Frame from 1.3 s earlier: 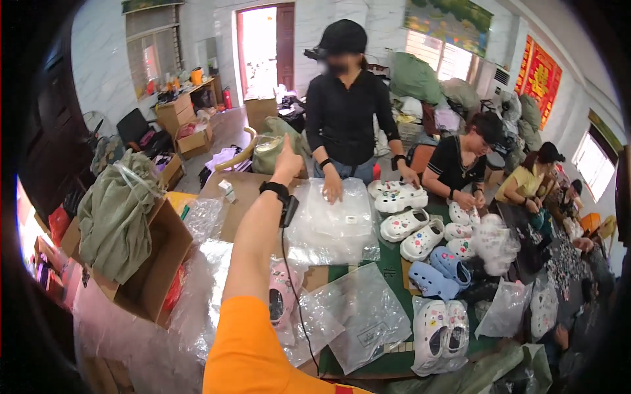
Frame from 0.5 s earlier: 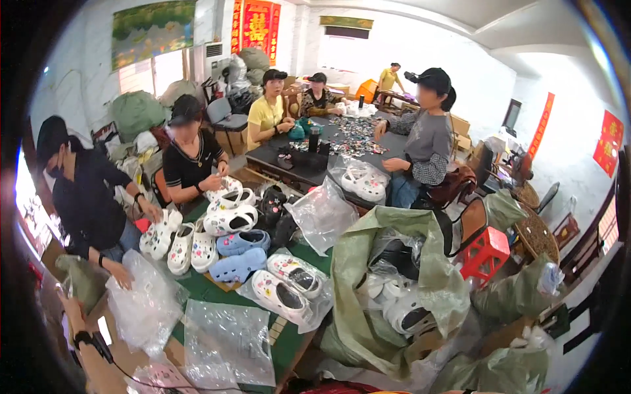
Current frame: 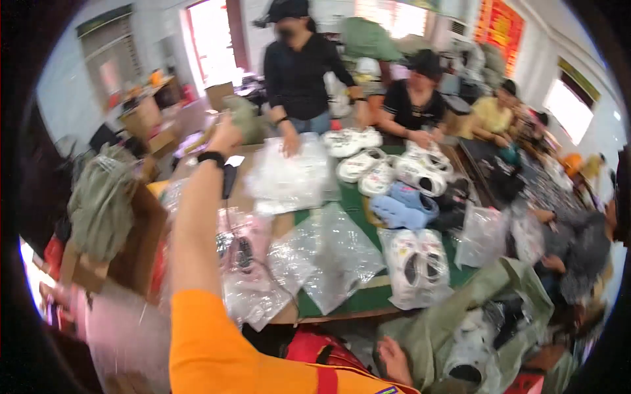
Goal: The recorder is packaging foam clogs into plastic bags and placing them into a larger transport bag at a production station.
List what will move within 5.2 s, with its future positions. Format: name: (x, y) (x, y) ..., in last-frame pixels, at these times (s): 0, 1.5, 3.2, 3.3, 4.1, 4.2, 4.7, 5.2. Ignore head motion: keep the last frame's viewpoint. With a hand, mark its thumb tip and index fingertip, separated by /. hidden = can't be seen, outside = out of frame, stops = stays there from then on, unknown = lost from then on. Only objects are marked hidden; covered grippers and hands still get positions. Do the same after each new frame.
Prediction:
clear plastic bag: (330, 256) (330, 256) (317, 243) (318, 243) (319, 242) (315, 240) (321, 245) (328, 246)
left hand: (210, 125)/(213, 122) (252, 307)/(251, 295) (314, 279)/(319, 269) (313, 279)/(318, 268) (306, 253)/(301, 257) (305, 250)/(300, 254) (298, 261)/(296, 262) (268, 268)/(268, 262)
right hand: (372, 349)/(372, 339) (358, 288)/(364, 279) (366, 245)/(363, 249) (369, 246)/(366, 249) (343, 267)/(347, 265) (342, 263)/(345, 259) (364, 258)/(365, 250) (370, 239)/(370, 225)

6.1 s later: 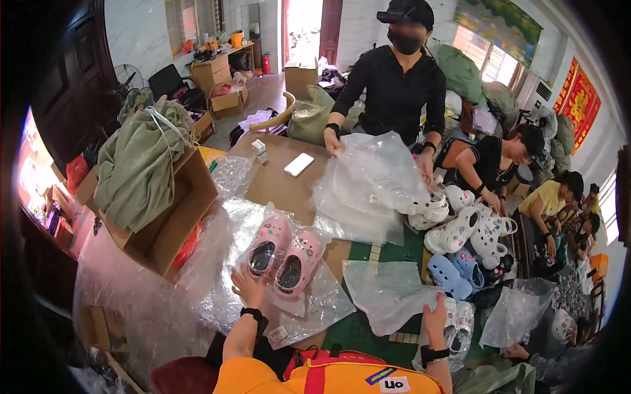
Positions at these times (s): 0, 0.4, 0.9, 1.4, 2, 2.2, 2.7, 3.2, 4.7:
clear plastic bag: (388, 294) (387, 290) (419, 297) (388, 311) (408, 296) (417, 289) (372, 299) (409, 300) (409, 300)
clear plastic bag: (516, 313) (516, 313) (516, 313) (516, 313) (516, 313) (516, 313) (516, 313) (443, 292) (385, 270)
left hand: (264, 279)/(243, 266) (267, 273)/(255, 265) (287, 280)/(283, 264) (336, 302)/(339, 295) (380, 272)/(391, 263) (381, 270)/(394, 263) (337, 314)/(343, 311) (329, 326)/(334, 319) (349, 292)/(355, 288)
right hand: (427, 307)/(440, 293) (426, 299)/(438, 286) (463, 293)/(466, 278) (422, 306)/(429, 291) (432, 304)/(441, 285) (425, 306)/(429, 291) (385, 317)/(387, 308) (440, 290)/(442, 283) (395, 310)/(396, 304)

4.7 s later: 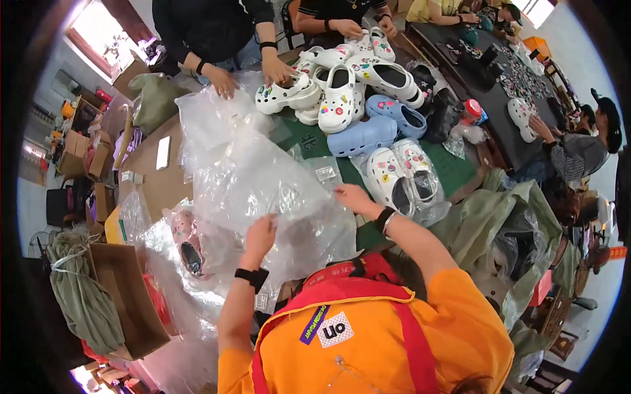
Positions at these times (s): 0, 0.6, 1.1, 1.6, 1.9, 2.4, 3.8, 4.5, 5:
clear plastic bag: (271, 187) (276, 211) stops
white clog with colorful charms: (296, 97) (296, 97) (366, 47) (359, 44) (353, 41) (343, 37) (252, 201) (287, 217) (286, 214)
white clog with colorful charms: (281, 95) (281, 95) (355, 60) (351, 59) (348, 59) (343, 58) (255, 249) (277, 259) (278, 250)
left hand: (271, 225)/(273, 216) (289, 262)/(290, 246) (292, 260)/(291, 244) (294, 253)/(290, 248) (286, 263)/(284, 256) (298, 276)/(290, 247) (232, 234)/(230, 237) (272, 220)/(270, 219) (273, 224)/(270, 221)
right hand: (332, 201)/(331, 194) (356, 133)/(355, 128) (362, 98)/(368, 89) (347, 78)/(332, 82) (370, 60)/(368, 59) (370, 55)/(372, 51) (291, 199)/(284, 197) (314, 218)/(314, 206) (311, 220)/(306, 204)

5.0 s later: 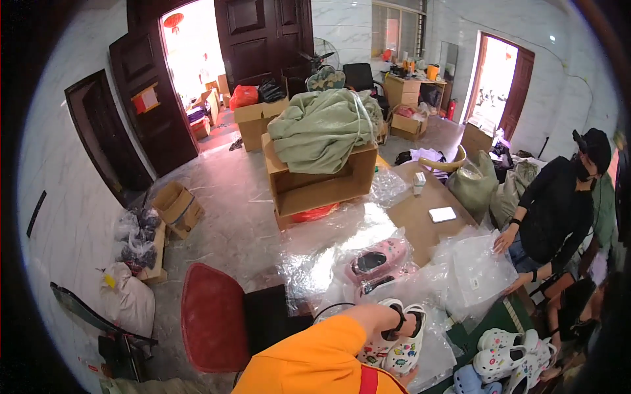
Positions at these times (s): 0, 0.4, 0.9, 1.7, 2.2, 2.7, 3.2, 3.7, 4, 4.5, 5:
clear plastic bag: (434, 350) (434, 350) (415, 357) (428, 364) (429, 375) (433, 357) (453, 352) (447, 355) (445, 353) (430, 347) (426, 347)
white clog with colorful charms: (406, 343) (420, 282) (369, 263) (368, 256) (382, 256) (432, 295) (424, 343) (399, 321) (396, 320) (394, 331) (394, 332)
white clog with colorful charms: (378, 340) (394, 317) (382, 294) (377, 293) (375, 285) (377, 320) (385, 356) (380, 349) (384, 350) (403, 359) (402, 361)
left hand: (398, 332)/(400, 330) (394, 294)/(393, 292) (364, 287)/(357, 277) (361, 280)/(363, 274) (358, 275)/(364, 272) (370, 301)/(378, 302) (389, 339)/(393, 345) (381, 330)/(384, 332) (383, 328)/(382, 327) (388, 340)/(389, 337) (382, 318)/(388, 309)
right hand: (397, 362)/(410, 356) (370, 387)/(383, 376) (397, 385)/(398, 381) (413, 385)/(420, 375) (447, 387)/(455, 379) (438, 368)/(457, 355) (434, 373)/(451, 357) (419, 378)/(430, 358) (411, 374)/(421, 357) (396, 385)/(402, 380) (388, 380)/(400, 378)

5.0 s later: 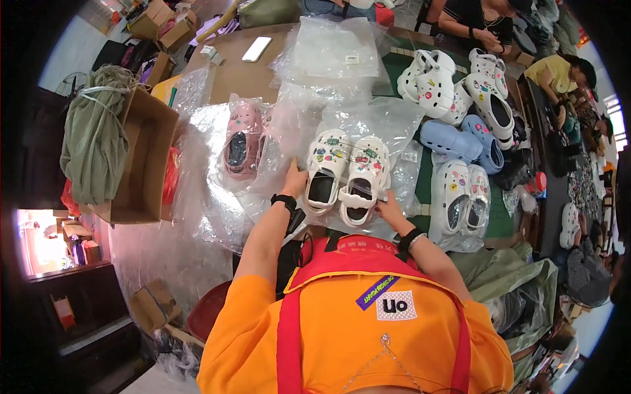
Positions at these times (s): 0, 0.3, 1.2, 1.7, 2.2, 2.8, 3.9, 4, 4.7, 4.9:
clear plastic bag: (360, 153) (356, 156) (354, 163) (355, 169) (355, 130) (350, 123) (341, 114) (339, 113) (327, 171) (341, 180)
white clog with colorful charms: (325, 169) (324, 173) (329, 141) (335, 151) (323, 126) (333, 104) (309, 117) (306, 117) hidden hidden
white clog with colorful charms: (363, 179) (360, 181) (377, 143) (379, 156) (376, 130) (377, 110) (364, 116) (362, 115) hidden hidden
left hand: (303, 174)/(298, 162) (303, 170)/(298, 167) (300, 134)/(296, 136) (309, 141)/(306, 140) (280, 103)/(284, 109) (295, 82)/(306, 69) (252, 97)/(251, 96) (249, 101)/(250, 99) (357, 155)/(348, 128) (379, 163)/(373, 143)
right hand: (374, 204)/(381, 191) (370, 203)/(377, 191) (407, 145)/(414, 147) (402, 146)/(402, 144) (432, 104)/(431, 96) (423, 91)/(419, 85) (436, 99)/(433, 90) (437, 100)/(435, 92) (384, 140)/(387, 131) (385, 144)/(387, 133)

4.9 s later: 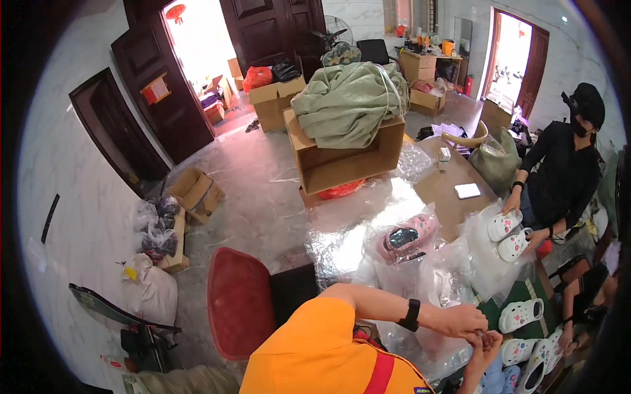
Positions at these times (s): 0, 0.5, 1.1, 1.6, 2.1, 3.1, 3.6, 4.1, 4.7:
clear plastic bag: (444, 330) (443, 331) (440, 322) (442, 332) (474, 336) (427, 329) (427, 330) (425, 330) (439, 327)
white clog with colorful charms: hidden hidden hidden hidden hidden (432, 342) (434, 342) (433, 343) (446, 340)
left hand: (472, 343)/(481, 331) (470, 341)/(470, 333) (422, 284)/(423, 279) (434, 318)/(441, 309) (484, 315)/(484, 310) (414, 315)/(413, 307) (401, 330)/(404, 313) (396, 333)/(403, 315) (419, 316)/(410, 320)
right hand: (481, 337)/(488, 333) (477, 345)/(481, 342) (485, 357)/(492, 351) (483, 360)/(488, 352) (511, 365)/(513, 359) (430, 350)/(417, 348) (420, 353)/(421, 353) (422, 352)/(414, 356) (440, 349)/(432, 344)

